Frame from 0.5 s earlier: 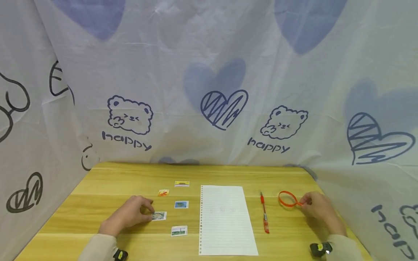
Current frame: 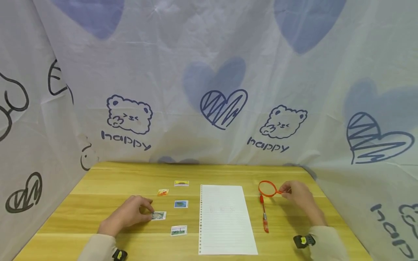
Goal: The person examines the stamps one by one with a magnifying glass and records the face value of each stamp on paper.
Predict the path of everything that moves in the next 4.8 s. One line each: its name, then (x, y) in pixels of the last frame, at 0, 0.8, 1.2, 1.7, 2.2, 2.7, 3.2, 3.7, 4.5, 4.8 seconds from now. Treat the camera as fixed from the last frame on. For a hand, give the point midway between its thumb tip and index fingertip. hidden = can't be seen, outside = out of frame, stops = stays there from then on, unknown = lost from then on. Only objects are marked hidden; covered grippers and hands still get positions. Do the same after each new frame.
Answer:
orange-red magnifying glass: (270, 189) (239, 189) (225, 190) (209, 193) (199, 195) (186, 200) (177, 205) (171, 210) (168, 212) (167, 212)
right hand: (276, 191) (247, 188) (234, 189) (219, 191) (210, 192) (198, 196) (189, 201) (184, 203) (181, 206) (181, 206)

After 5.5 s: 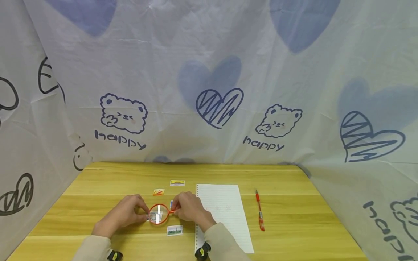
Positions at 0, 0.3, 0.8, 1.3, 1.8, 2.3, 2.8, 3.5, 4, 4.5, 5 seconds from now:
orange-red magnifying glass: (161, 214) (162, 213) (176, 205) (203, 195) (229, 192) (249, 192) (263, 191) (274, 192) (279, 193) (283, 196) (284, 197)
right hand: (175, 207) (176, 207) (189, 200) (213, 192) (238, 191) (256, 192) (268, 192) (279, 195) (284, 195) (288, 198) (290, 199)

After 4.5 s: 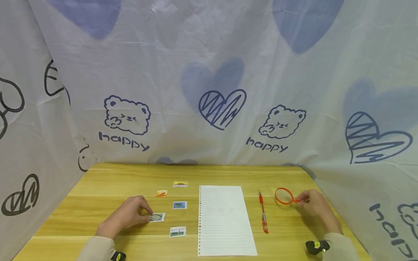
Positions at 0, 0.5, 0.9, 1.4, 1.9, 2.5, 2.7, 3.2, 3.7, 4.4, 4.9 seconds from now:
left hand: (154, 213) (154, 213) (154, 213) (154, 213) (154, 213) (154, 213) (154, 214) (163, 206) (188, 209) (201, 218) (199, 224)
right hand: (292, 199) (294, 201) (294, 202) (294, 203) (294, 205) (294, 206) (294, 206) (283, 196) (265, 196) (257, 197) (258, 198)

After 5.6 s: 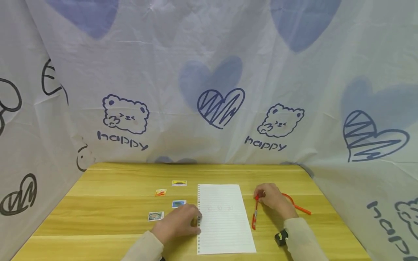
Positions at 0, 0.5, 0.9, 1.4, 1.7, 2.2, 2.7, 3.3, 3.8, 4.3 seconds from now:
red pen: (255, 212) (253, 183) (246, 177) (242, 181) (237, 185) (228, 192) (224, 198) stops
right hand: (254, 195) (250, 185) (242, 187) (230, 189) (224, 193) (215, 200) (209, 205) stops

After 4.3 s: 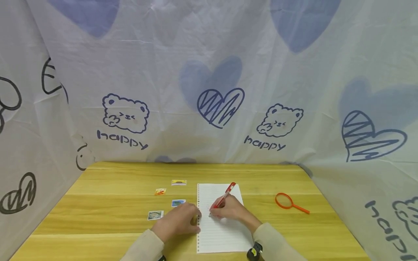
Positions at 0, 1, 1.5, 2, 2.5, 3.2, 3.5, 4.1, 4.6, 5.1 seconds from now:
red pen: (223, 199) (223, 197) (231, 195) (250, 200) (259, 207) (264, 211) (263, 212) stops
right hand: (209, 207) (211, 207) (219, 202) (239, 191) (251, 191) (257, 193) stops

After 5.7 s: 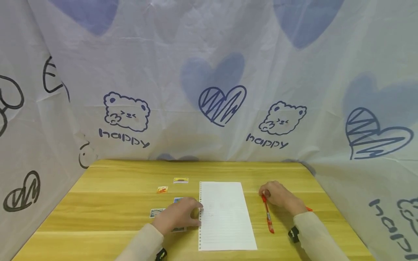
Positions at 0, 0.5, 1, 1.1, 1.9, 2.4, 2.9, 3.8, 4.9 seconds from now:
orange-red magnifying glass: (310, 210) (310, 210) (310, 210) (310, 210) (287, 197) (287, 197) (283, 193) (249, 173) (217, 172)
left hand: (200, 211) (184, 180) (177, 178) stops
right hand: (259, 190) (269, 188) (277, 191) (280, 192) (292, 200) (293, 201) (292, 196) (257, 177) (222, 174)

